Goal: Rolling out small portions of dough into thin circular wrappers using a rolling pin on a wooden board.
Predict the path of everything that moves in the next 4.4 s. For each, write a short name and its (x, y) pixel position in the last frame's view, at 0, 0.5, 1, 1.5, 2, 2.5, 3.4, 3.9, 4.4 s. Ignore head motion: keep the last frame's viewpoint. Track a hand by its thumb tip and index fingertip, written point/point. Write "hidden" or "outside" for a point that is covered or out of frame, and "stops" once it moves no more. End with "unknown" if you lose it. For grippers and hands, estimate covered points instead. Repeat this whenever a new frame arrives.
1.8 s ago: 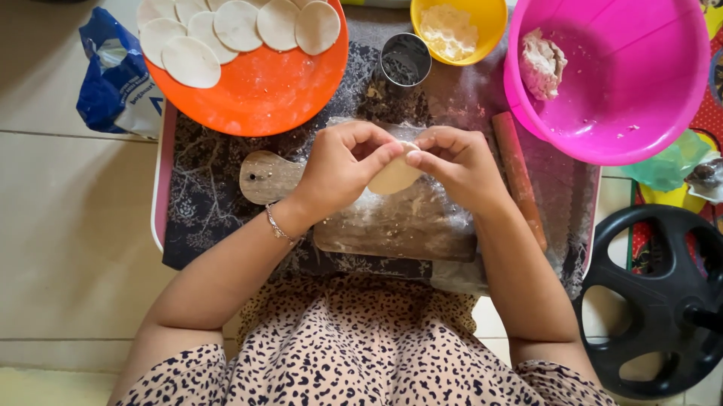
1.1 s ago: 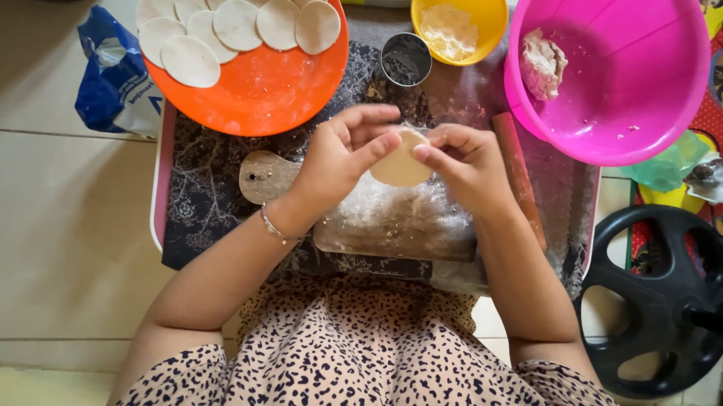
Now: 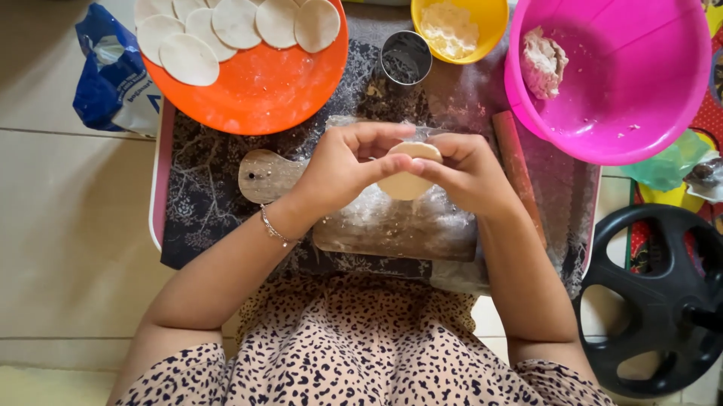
flat dough disc: (408, 171) (411, 171) (406, 177) (411, 172) (417, 164) (415, 166) (416, 152) (409, 167) (401, 175)
left hand: (413, 163)/(413, 129) (411, 158)/(408, 152) (409, 157)/(409, 132) (413, 165)/(412, 143) (414, 165)/(413, 142) (408, 159)/(405, 162) (405, 153)/(401, 151) (402, 147)/(401, 146) (404, 146)/(405, 141)
right hand: (402, 169)/(420, 181) (401, 178)/(416, 187) (400, 189)/(407, 191) (401, 182)/(410, 189) (408, 166)/(417, 178) (413, 159)/(425, 166) (410, 152)/(423, 157) (409, 164)/(424, 167) (410, 160)/(422, 176)

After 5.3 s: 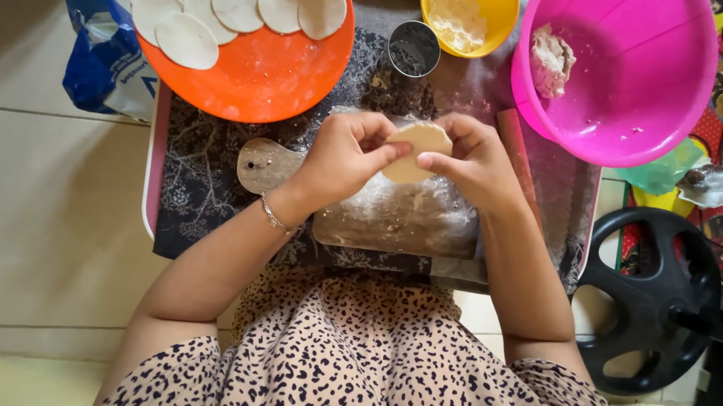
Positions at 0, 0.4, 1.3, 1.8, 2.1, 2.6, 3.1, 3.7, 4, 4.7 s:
flat dough disc: (416, 152) (417, 146) (410, 191) (386, 193) (379, 178) stops
wooden rolling pin: (522, 176) (522, 176) (522, 176) (520, 174) (458, 175) (385, 174) (386, 178) (381, 199) (386, 184) (381, 179)
left hand: (410, 150)/(407, 146) (406, 143)/(404, 137) (408, 175)/(410, 174) (396, 171)/(387, 179) (350, 120)/(357, 118) (352, 133)/(338, 70) (364, 148)/(335, 83) (364, 200)/(347, 138) (350, 154)/(363, 117) (354, 133)/(321, 68)
right hand: (408, 159)/(418, 138) (406, 164)/(415, 144) (476, 183)/(484, 158) (523, 207)/(533, 201) (484, 207)/(493, 187) (428, 160)/(429, 136) (428, 147)/(448, 107) (425, 197)/(443, 151) (436, 161)/(437, 122) (422, 150)/(443, 104)

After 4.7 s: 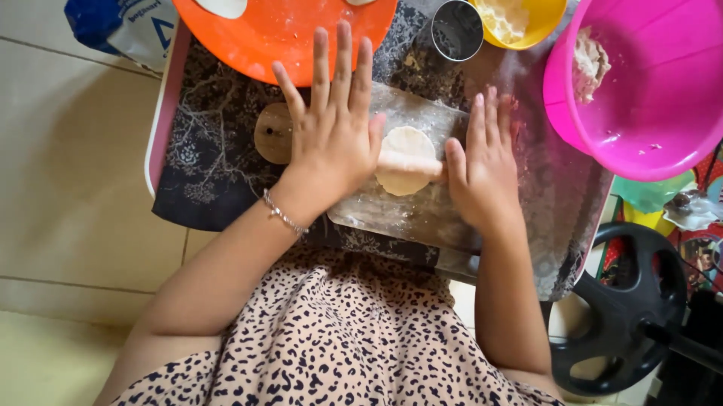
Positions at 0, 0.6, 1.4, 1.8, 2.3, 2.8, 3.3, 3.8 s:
wooden rolling pin: (408, 165) (405, 173) (405, 173) (406, 181) (406, 177) (401, 203) (409, 177) (408, 173)
left hand: (385, 113)/(366, 38) (386, 129)/(364, 56) (379, 134)/(356, 62) (383, 149)/(357, 79) (380, 136)/(355, 67) (374, 197)/(366, 136) (376, 187)/(365, 171) (360, 137)/(379, 84)
right hand: (452, 140)/(480, 95) (453, 157)/(474, 113) (453, 155)/(480, 110) (449, 167)/(472, 124) (446, 156)/(470, 116) (432, 214)/(464, 169) (463, 170)/(477, 142) (453, 169)/(470, 108)

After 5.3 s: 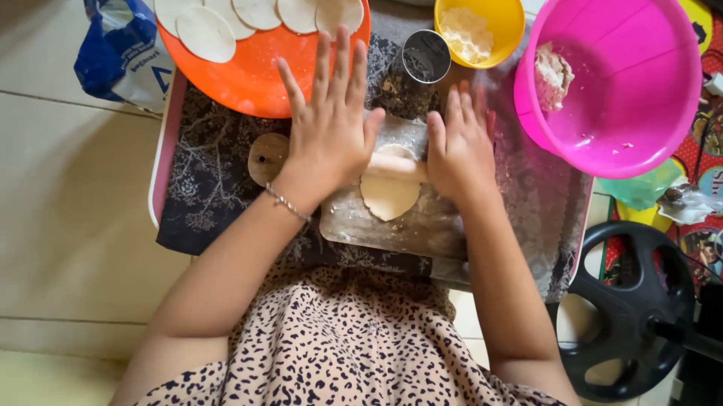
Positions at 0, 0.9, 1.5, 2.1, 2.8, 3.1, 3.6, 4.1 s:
wooden rolling pin: (395, 167) (397, 167) (397, 169) (401, 158) (401, 164) (402, 144) (400, 177) (405, 137)
left hand: (388, 109)/(357, 40) (388, 112)/(366, 45) (383, 119)/(359, 51) (390, 96)/(357, 31) (393, 112)/(358, 47) (392, 64)/outside (395, 143)/(366, 76) (399, 56)/outside
right hand: (434, 113)/(454, 87) (440, 115)/(454, 92) (433, 126)/(453, 97) (438, 118)/(457, 90) (436, 126)/(457, 97) (443, 92)/(464, 71) (431, 154)/(459, 119) (444, 85)/(459, 74)

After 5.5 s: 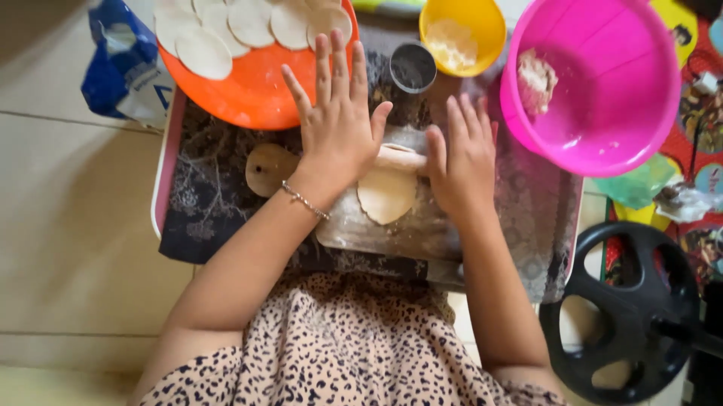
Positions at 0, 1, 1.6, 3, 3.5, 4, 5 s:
flat dough disc: (387, 184) (393, 180) (423, 178) (400, 178) stops
wooden rolling pin: (399, 160) (470, 140) (517, 158) (395, 189) (400, 190) (398, 174) (397, 198)
left hand: (391, 102)/(356, 41) (397, 164)/(398, 134) (403, 175)/(403, 153) (385, 141)/(368, 79) (388, 162)/(374, 94) (385, 127)/(373, 64) (379, 178)/(372, 120)
right hand: (434, 130)/(451, 98) (486, 179)/(481, 154) (526, 195)/(528, 170) (429, 166)/(448, 131) (430, 174)/(451, 137) (428, 138)/(448, 107) (426, 186)/(449, 145)

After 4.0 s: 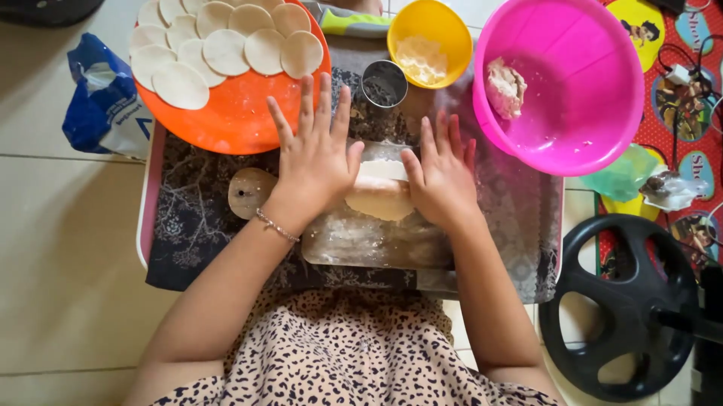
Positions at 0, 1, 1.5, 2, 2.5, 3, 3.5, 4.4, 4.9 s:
wooden rolling pin: (381, 186) (381, 210) (382, 210) (380, 218) (381, 198) (380, 172) (381, 213) (382, 226) (384, 192)
left hand: (364, 142)/(345, 83) (361, 192)/(349, 136) (364, 188)/(348, 132) (362, 218)/(345, 161) (339, 183)/(342, 116) (356, 122)/(330, 61) (358, 207)/(342, 151) (355, 235)/(338, 180) (365, 162)/(338, 105)
right hand: (406, 149)/(425, 118) (408, 197)/(428, 155) (409, 193)/(427, 153) (435, 220)/(449, 177) (419, 183)/(439, 147) (415, 136)/(436, 106) (413, 215)/(438, 175) (409, 248)/(433, 204) (414, 169)/(439, 133)

